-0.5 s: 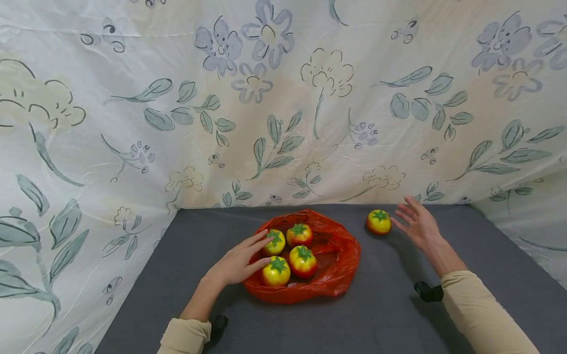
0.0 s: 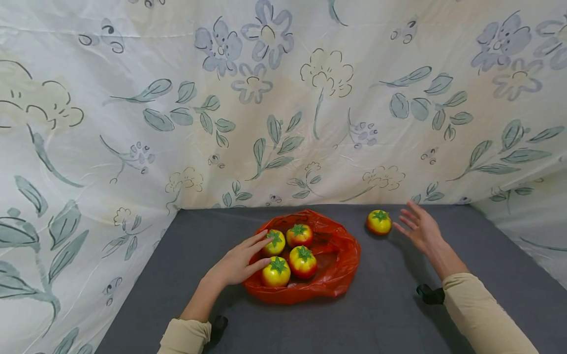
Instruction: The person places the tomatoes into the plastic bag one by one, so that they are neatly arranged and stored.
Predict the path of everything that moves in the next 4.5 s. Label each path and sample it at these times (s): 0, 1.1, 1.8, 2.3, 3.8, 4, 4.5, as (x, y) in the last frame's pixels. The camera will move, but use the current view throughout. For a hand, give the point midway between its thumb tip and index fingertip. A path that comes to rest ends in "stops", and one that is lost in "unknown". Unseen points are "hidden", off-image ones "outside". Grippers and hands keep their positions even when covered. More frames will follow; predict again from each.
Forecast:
yellow-red tomato with green stem: (379, 223) (379, 223) (378, 222) (379, 223) (379, 216) (378, 214) (373, 213)
right hand: (411, 199) (396, 211) (385, 213) (383, 215) (384, 207) (383, 206) (379, 204)

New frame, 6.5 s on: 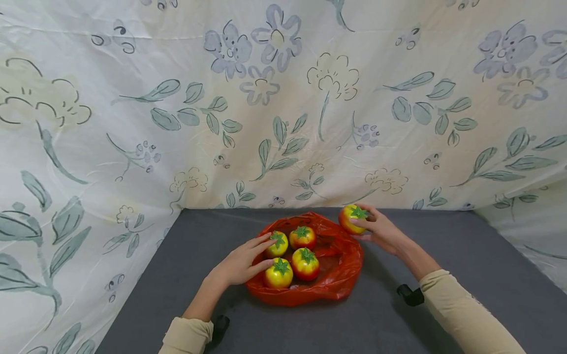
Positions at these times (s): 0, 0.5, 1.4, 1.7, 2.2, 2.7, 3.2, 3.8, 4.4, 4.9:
yellow-red tomato with green stem: (353, 219) (349, 221) (342, 225) (337, 229) (330, 236) (325, 241) (324, 243) (324, 245) (322, 248) (321, 249)
right hand: (356, 212) (352, 214) (343, 218) (338, 222) (331, 229) (326, 234) (324, 237) (324, 238) (322, 243) (321, 244)

